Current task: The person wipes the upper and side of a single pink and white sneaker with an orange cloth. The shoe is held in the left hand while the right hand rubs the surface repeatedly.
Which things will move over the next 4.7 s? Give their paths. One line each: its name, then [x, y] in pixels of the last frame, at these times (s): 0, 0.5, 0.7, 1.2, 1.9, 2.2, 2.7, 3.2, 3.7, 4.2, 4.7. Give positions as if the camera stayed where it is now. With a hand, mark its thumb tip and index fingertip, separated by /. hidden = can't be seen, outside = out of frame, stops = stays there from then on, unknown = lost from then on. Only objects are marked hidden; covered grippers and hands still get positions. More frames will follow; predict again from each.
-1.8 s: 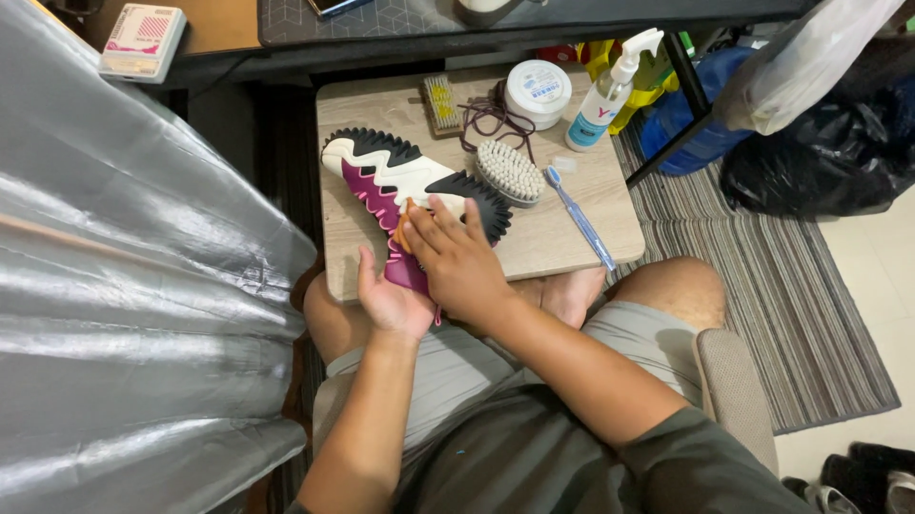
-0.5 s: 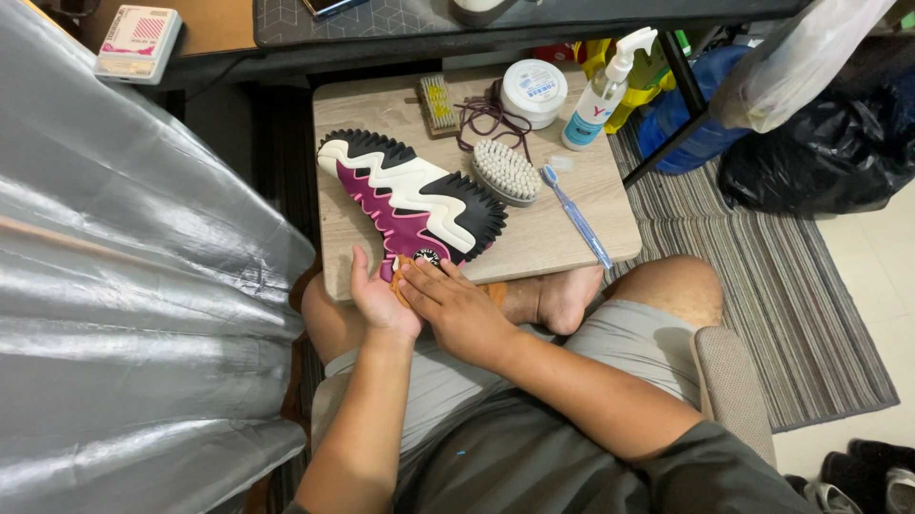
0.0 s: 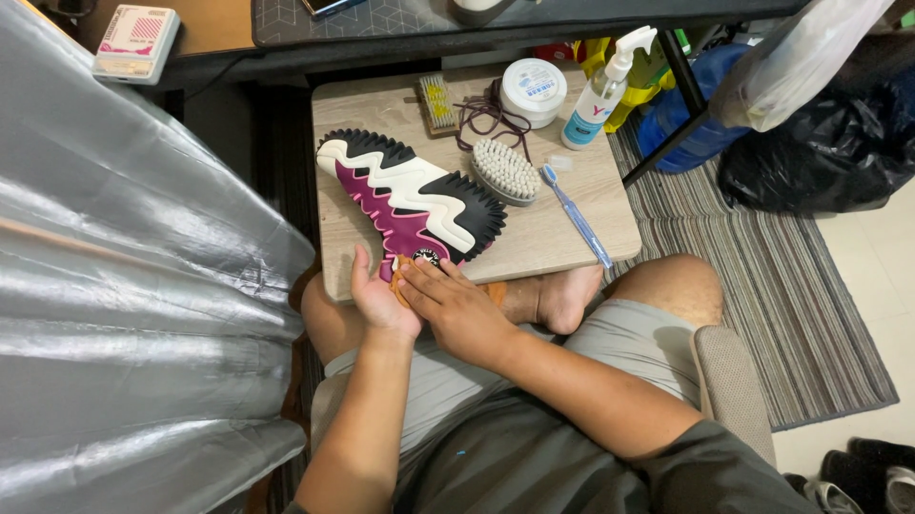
orange cloth: [402, 274] [401, 225] [401, 232] [407, 238] [439, 250] [409, 232] [435, 246] [429, 248] [445, 247] [451, 257] [444, 270]
left hand: [358, 243]/[399, 244] [355, 238]/[401, 218] [351, 243]/[402, 218] [353, 236]/[404, 220] [372, 237]/[413, 219] [384, 238]/[414, 219] [390, 237]/[419, 220] [388, 241]/[417, 224] [394, 240]/[422, 223] [404, 245]/[417, 229] [403, 245]/[421, 233]
right hand: [426, 306]/[397, 284] [427, 254]/[401, 221] [430, 260]/[400, 229] [431, 269]/[404, 238] [459, 285]/[438, 246] [436, 257]/[411, 225] [460, 284]/[438, 239] [462, 282]/[430, 243] [473, 290]/[447, 237] [483, 287]/[451, 248] [473, 299]/[444, 263]

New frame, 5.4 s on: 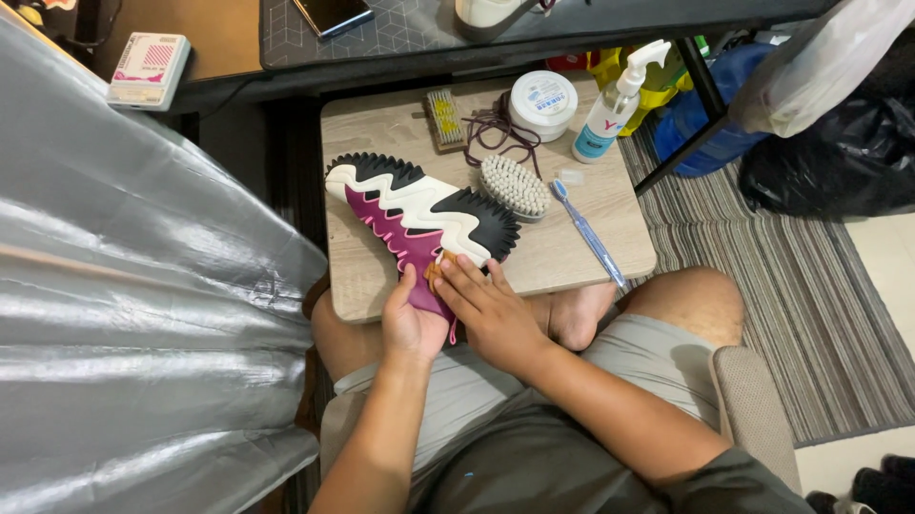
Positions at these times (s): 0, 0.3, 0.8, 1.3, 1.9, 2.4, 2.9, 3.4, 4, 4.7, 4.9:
orange cloth: [436, 271] [444, 280] [435, 295] [414, 254] [419, 301] [402, 269] [429, 304] [416, 254] [429, 229] [419, 305] [430, 214]
left hand: [411, 258]/[430, 245] [400, 257]/[433, 239] [386, 260]/[424, 251] [386, 269]/[416, 248] [382, 265]/[421, 261] [378, 261]/[412, 261] [364, 262]/[421, 254] [377, 256]/[420, 237] [376, 251]/[420, 230] [373, 258]/[415, 245] [376, 249]/[420, 229]
right hand: [465, 304]/[433, 281] [475, 294]/[447, 267] [463, 323]/[437, 308] [425, 295]/[406, 267] [442, 334]/[418, 315] [420, 307]/[398, 286] [448, 330]/[426, 315] [443, 300]/[420, 267] [463, 273]/[437, 237] [455, 316]/[422, 296] [464, 259]/[433, 227]

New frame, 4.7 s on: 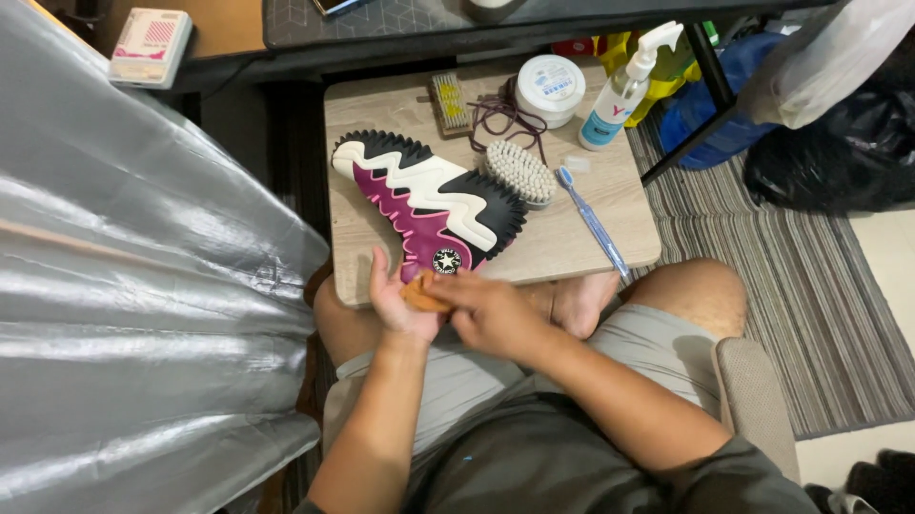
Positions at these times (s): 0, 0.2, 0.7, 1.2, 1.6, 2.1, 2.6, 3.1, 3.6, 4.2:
orange cloth: [423, 294] [436, 201] [418, 277] [409, 245] [423, 262] [464, 296] [436, 253] [442, 284] [470, 232] [432, 246]
left hand: [377, 246]/[420, 233] [380, 236]/[425, 218] [370, 249]/[421, 239] [371, 252]/[423, 228] [364, 251]/[425, 231] [382, 245]/[424, 227] [414, 252]/[428, 245] [404, 245]/[428, 245] [431, 245]/[431, 226] [414, 276]/[416, 266]
right hand: [459, 306]/[426, 285] [469, 248]/[439, 214] [439, 291]/[419, 286] [429, 282]/[411, 264] [448, 301]/[431, 286] [486, 296]/[469, 293] [458, 297]/[435, 278] [474, 293]/[454, 284] [509, 248]/[494, 225] [430, 288]/[418, 274]

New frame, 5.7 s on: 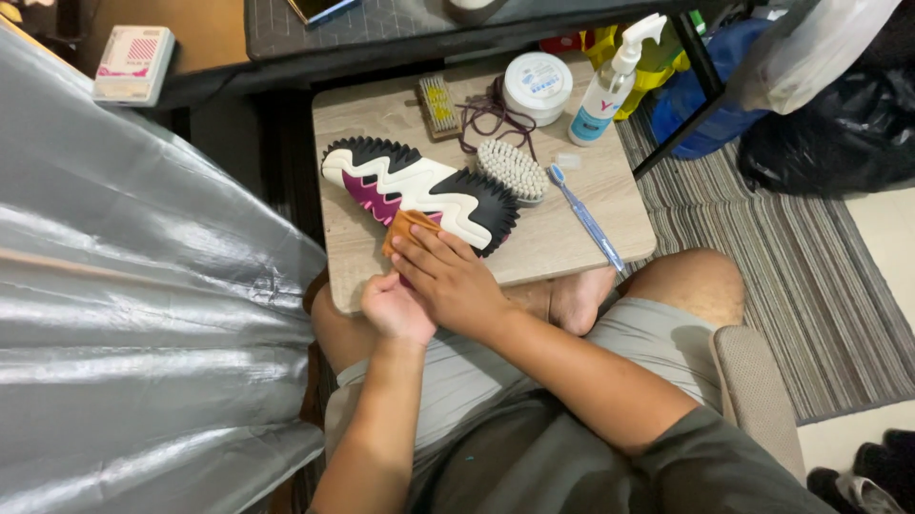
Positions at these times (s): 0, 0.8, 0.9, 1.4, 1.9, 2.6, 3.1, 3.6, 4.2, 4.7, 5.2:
orange cloth: [407, 228] [419, 235] [419, 235] [420, 234] [420, 235] [389, 241] [419, 267] [422, 220] [427, 271] [416, 221] [439, 284]
left hand: [393, 267]/[403, 236] [392, 259]/[405, 245] [393, 258]/[406, 244] [392, 259]/[406, 243] [392, 260]/[407, 241] [377, 258]/[396, 230] [368, 255]/[402, 241] [396, 242]/[412, 227] [408, 249]/[408, 236] stops
right hand: [403, 276]/[395, 257] [418, 283]/[409, 258] [418, 284]/[410, 258] [421, 284]/[412, 259] [422, 283]/[411, 260] [406, 271]/[389, 244] [443, 295]/[423, 275] [444, 246]/[426, 228] [451, 304]/[431, 282] [423, 272]/[414, 235] [463, 309]/[442, 291]

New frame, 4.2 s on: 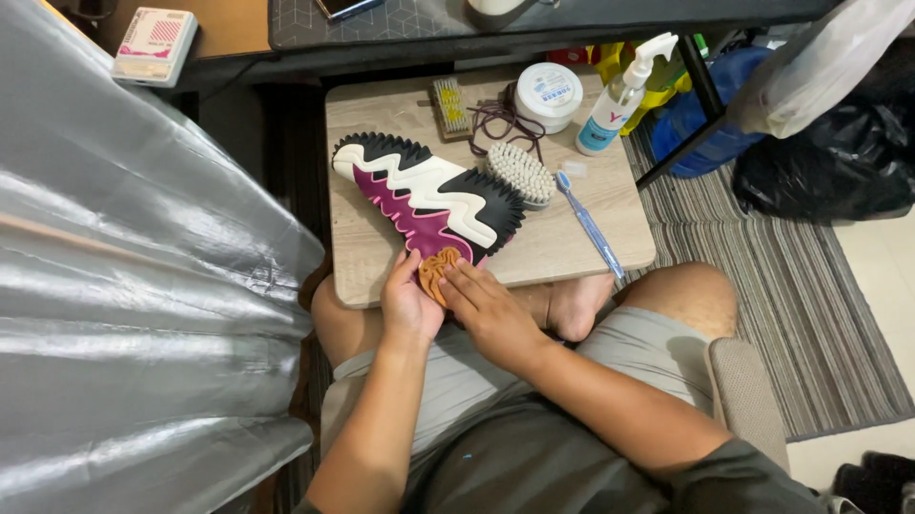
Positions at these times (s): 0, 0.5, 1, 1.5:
orange cloth: [437, 271] [431, 222] [449, 285] [521, 280]
left hand: [417, 250]/[418, 237] [420, 248]/[420, 235] [414, 246]/[417, 235] [394, 235]/[413, 217]
right hand: [459, 306]/[441, 283] [435, 272]/[429, 235] [470, 311]/[451, 292] [528, 251]/[525, 230]

